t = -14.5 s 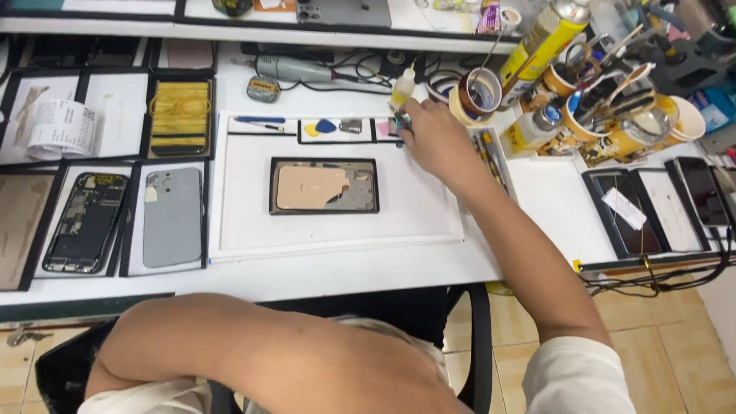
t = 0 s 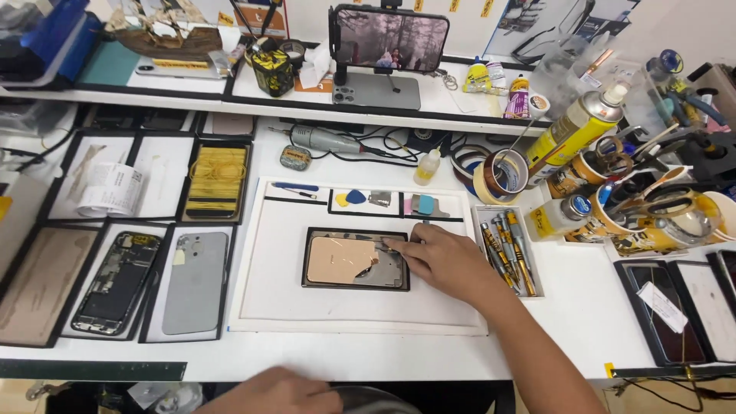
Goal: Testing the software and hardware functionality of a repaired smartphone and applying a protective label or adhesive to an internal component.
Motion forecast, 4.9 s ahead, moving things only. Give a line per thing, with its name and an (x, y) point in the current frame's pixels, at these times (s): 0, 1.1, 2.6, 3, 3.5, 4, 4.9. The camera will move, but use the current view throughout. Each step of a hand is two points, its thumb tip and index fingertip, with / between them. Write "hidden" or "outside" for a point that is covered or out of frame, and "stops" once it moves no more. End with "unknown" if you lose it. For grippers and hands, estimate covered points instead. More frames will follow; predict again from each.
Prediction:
left hand: outside (360, 290)/(366, 253) (363, 271)/(365, 244) (329, 246)/(332, 241) (361, 276)/(367, 256) (359, 274)/(369, 256) (357, 271)/(365, 247)

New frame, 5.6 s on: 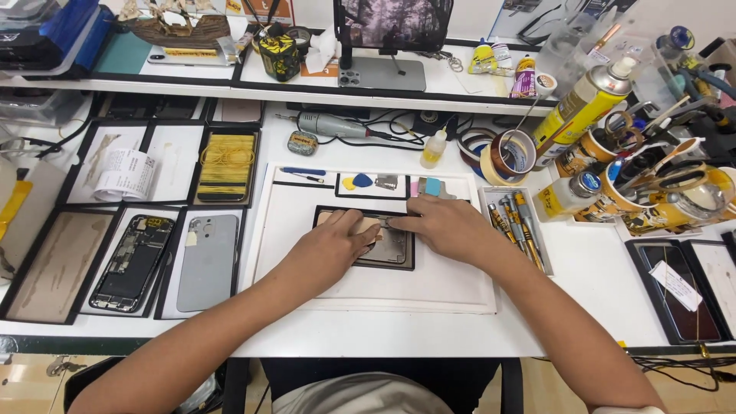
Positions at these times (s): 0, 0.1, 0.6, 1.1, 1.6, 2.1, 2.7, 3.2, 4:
thin green-handled scraper tool: hidden hidden hidden hidden hidden (385, 213) (389, 220) (435, 168) (432, 167)
left hand: (363, 249)/(375, 232) (364, 250)/(376, 233) (361, 250)/(376, 233) (361, 249)/(376, 232) (358, 248)/(371, 231) (357, 243)/(369, 226) (352, 249)/(367, 231) (355, 251)/(369, 232) (365, 269)/(377, 247)
right hand: (413, 227)/(398, 227) (412, 227)/(398, 226) (412, 227)/(398, 228) (415, 230)/(400, 228) (407, 228)/(394, 229) (407, 329)/(421, 256) (416, 325)/(422, 272) (448, 177)/(438, 153) (454, 160)/(447, 160)

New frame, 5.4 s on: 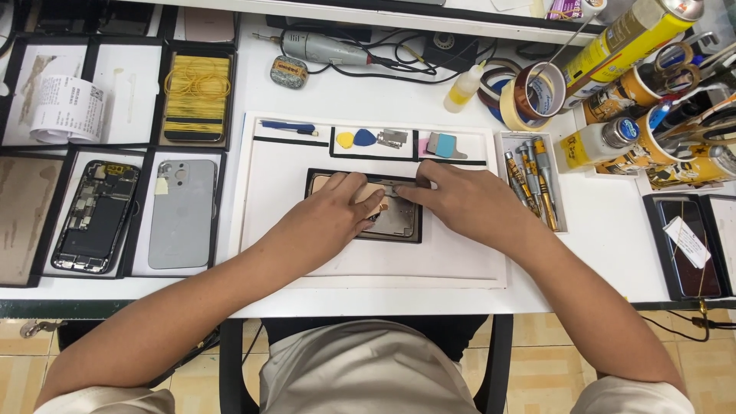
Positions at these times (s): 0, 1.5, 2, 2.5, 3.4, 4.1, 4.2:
small squeeze bottle of yellow liquid: (463, 87) (463, 87) (463, 87) (463, 87) (467, 106) (442, 208) (444, 208)
thin green-handled scraper tool: (397, 187) (421, 191) (435, 184) (586, 111) (509, 112) (452, 208) (450, 208)
left hand: (368, 223)/(379, 200) (390, 241)/(381, 248) unknown
right hand: (430, 202)/(408, 199) (423, 225)/(411, 163) (433, 205)/(420, 156) (570, 80)/(534, 112) (457, 135)/(484, 101) (438, 231)/(429, 204) (436, 230)/(428, 204)

